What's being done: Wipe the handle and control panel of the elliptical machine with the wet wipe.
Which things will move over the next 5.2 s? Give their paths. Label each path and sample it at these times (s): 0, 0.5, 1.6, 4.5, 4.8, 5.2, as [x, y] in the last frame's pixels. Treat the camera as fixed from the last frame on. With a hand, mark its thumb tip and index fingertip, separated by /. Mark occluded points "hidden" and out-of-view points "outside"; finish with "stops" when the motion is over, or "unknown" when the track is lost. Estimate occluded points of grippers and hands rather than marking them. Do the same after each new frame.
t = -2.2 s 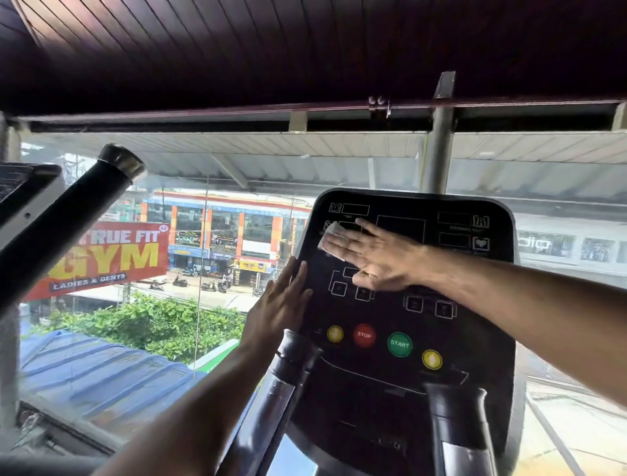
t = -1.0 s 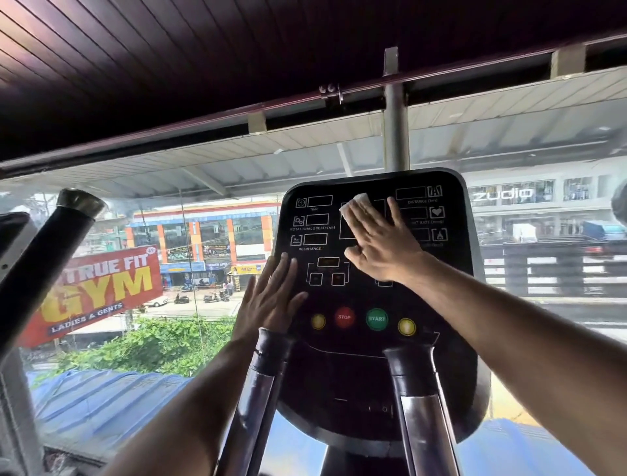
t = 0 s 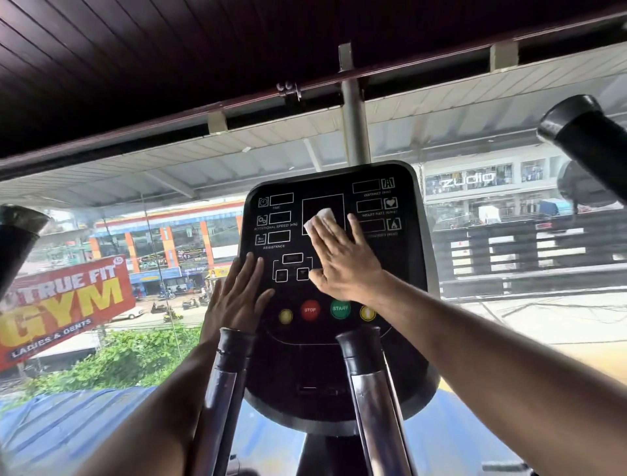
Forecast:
white wet wipe: [320, 221] [370, 204] [415, 227] [401, 238] [380, 246] [365, 229]
right hand: [317, 262]/[318, 217] [350, 241]/[363, 200] [389, 269]/[417, 222] [363, 277]/[394, 234] [353, 298]/[378, 249] [335, 289]/[357, 237]

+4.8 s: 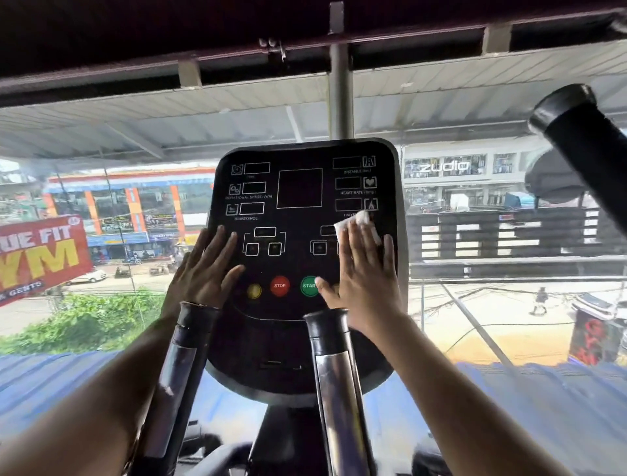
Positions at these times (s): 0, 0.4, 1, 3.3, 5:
white wet wipe: [356, 226] [343, 207] [346, 210] [231, 198] [209, 236]
right hand: [325, 276]/[354, 229] [307, 266]/[334, 215] [321, 253]/[342, 210] [241, 238]/[226, 195] [227, 283]/[206, 236]

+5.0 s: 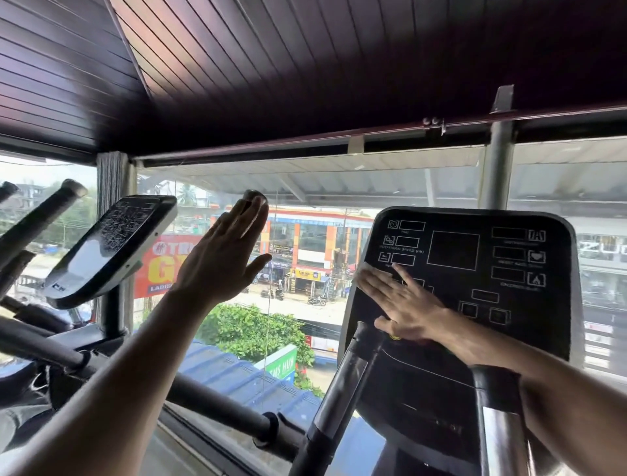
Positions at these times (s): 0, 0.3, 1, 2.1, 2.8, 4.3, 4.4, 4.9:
white wet wipe: [364, 275] [361, 275] [354, 273] [349, 295] [355, 287] [404, 270] [408, 273] [389, 306]
right hand: [371, 319]/[361, 274] [371, 315]/[362, 272] [364, 314]/[349, 279] [362, 319]/[344, 307] [363, 333]/[352, 287] [399, 304]/[401, 264] [397, 322]/[397, 276] [393, 354]/[387, 305]

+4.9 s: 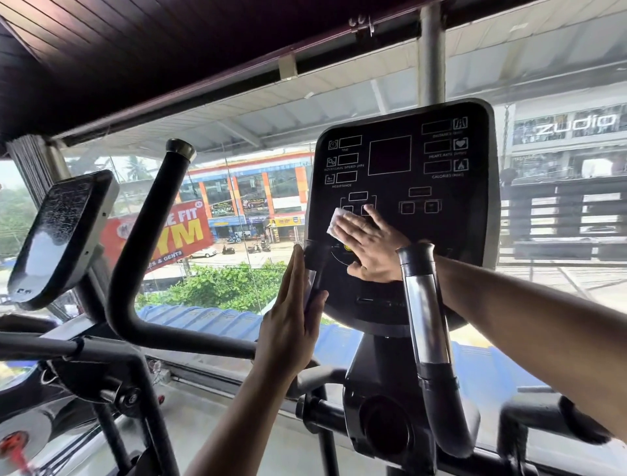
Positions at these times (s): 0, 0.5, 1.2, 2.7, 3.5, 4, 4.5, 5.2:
white wet wipe: [339, 223] [381, 198] [392, 227] [461, 289] [459, 273] [472, 323] [470, 255] [448, 235]
right hand: [348, 262]/[337, 223] [379, 247]/[383, 211] [401, 279]/[390, 231] [449, 339]/[457, 290] [446, 315]/[462, 269] [448, 355]/[476, 307] [451, 312]/[460, 262] [438, 281]/[442, 235]

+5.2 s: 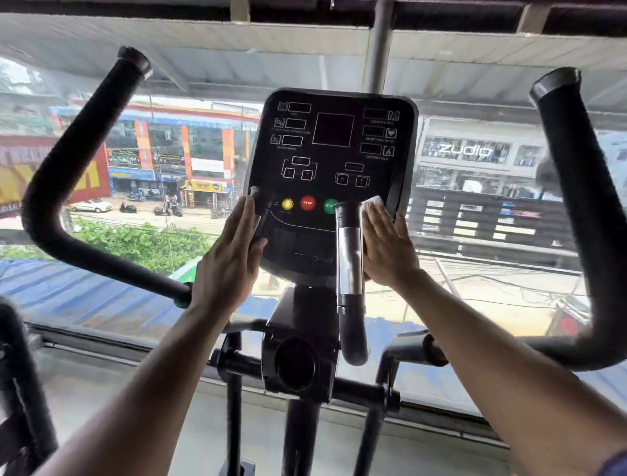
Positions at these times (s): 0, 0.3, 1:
white wet wipe: [372, 206] [331, 219] [371, 201]
right hand: [359, 241]/[367, 206] [338, 265]/[333, 234] [358, 240]/[368, 205]

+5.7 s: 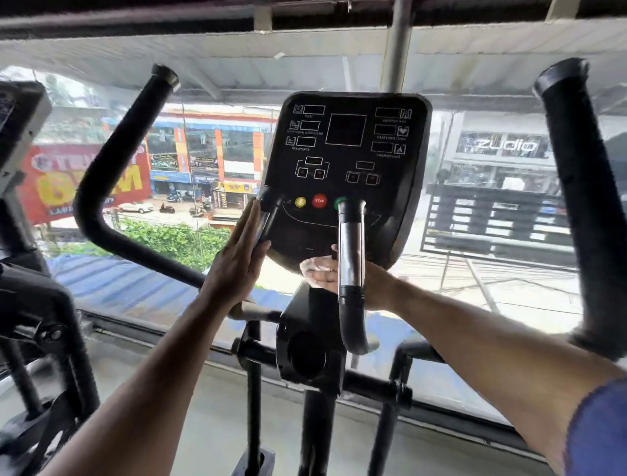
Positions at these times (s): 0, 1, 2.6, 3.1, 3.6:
white wet wipe: [313, 270] [365, 272] [299, 227] [284, 203] [273, 186]
right hand: [333, 272]/[320, 266] [366, 298]/[353, 272] [311, 247]/[304, 239] unknown

